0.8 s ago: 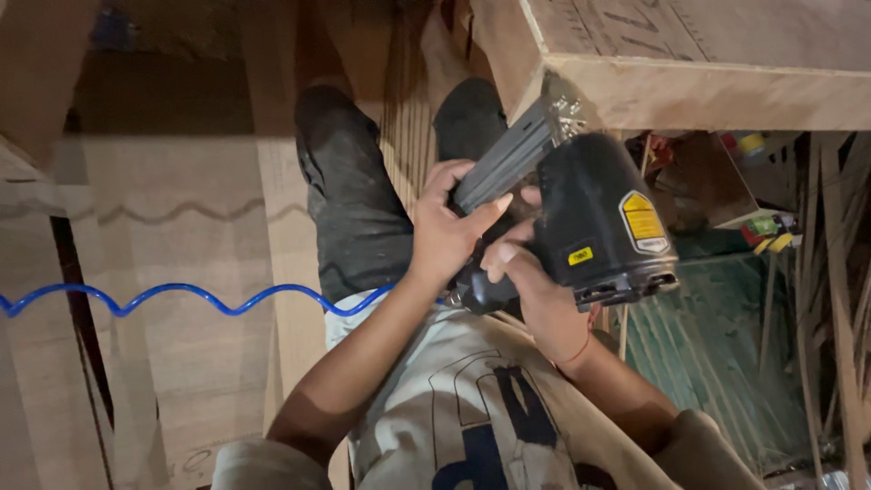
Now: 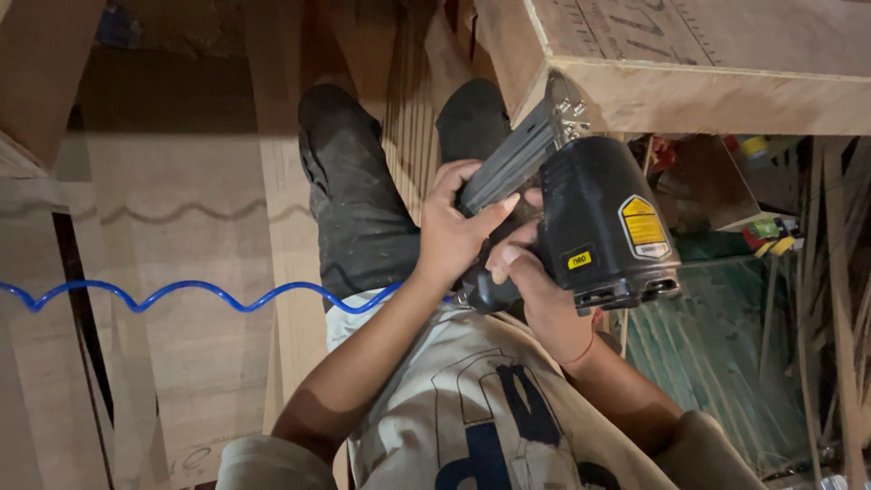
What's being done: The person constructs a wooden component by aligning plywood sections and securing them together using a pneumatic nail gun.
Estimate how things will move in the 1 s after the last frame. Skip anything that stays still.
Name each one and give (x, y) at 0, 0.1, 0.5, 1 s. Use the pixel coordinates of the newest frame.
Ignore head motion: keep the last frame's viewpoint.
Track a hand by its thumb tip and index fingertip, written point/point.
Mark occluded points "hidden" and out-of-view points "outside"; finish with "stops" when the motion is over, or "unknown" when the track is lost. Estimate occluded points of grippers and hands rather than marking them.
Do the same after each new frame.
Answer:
right hand: (508, 246)/(530, 196) (508, 246)/(529, 196) (507, 244)/(527, 192) (515, 242)/(512, 232)

